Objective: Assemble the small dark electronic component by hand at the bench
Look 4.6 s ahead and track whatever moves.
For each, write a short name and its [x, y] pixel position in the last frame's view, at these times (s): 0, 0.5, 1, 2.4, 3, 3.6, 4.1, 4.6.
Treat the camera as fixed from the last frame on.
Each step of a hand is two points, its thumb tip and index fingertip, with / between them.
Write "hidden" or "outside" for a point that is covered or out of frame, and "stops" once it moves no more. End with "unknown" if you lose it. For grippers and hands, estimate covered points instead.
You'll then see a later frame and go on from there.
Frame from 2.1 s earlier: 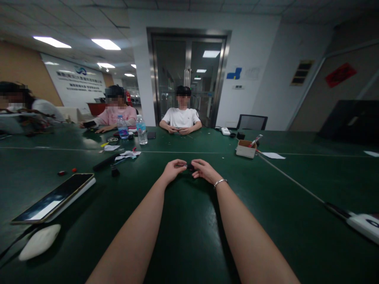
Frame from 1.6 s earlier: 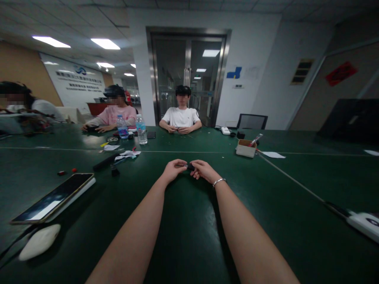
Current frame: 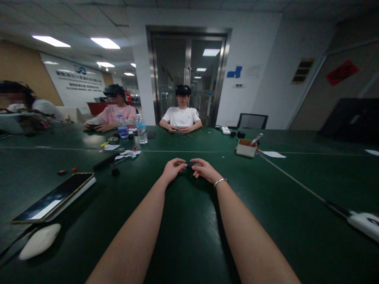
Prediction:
left hand: [187, 164]/[186, 162] [187, 164]/[185, 164] [186, 164]/[185, 165] [188, 165]/[186, 166] [187, 162]/[184, 170] [186, 162]/[183, 171] [190, 169]/[187, 165] [186, 163]/[187, 164]

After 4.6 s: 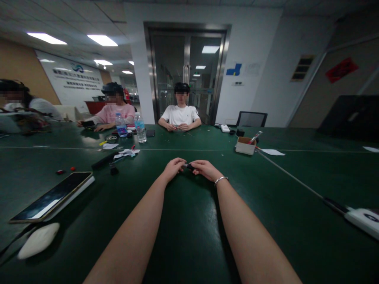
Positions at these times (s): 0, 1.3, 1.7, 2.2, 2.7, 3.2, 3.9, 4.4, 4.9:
right hand: [191, 165]/[190, 164] [191, 165]/[189, 164] [191, 165]/[189, 164] [191, 165]/[189, 165] [191, 162]/[191, 165] [191, 160]/[192, 166] [192, 163]/[190, 163] [192, 167]/[192, 156] [192, 162]/[191, 159]

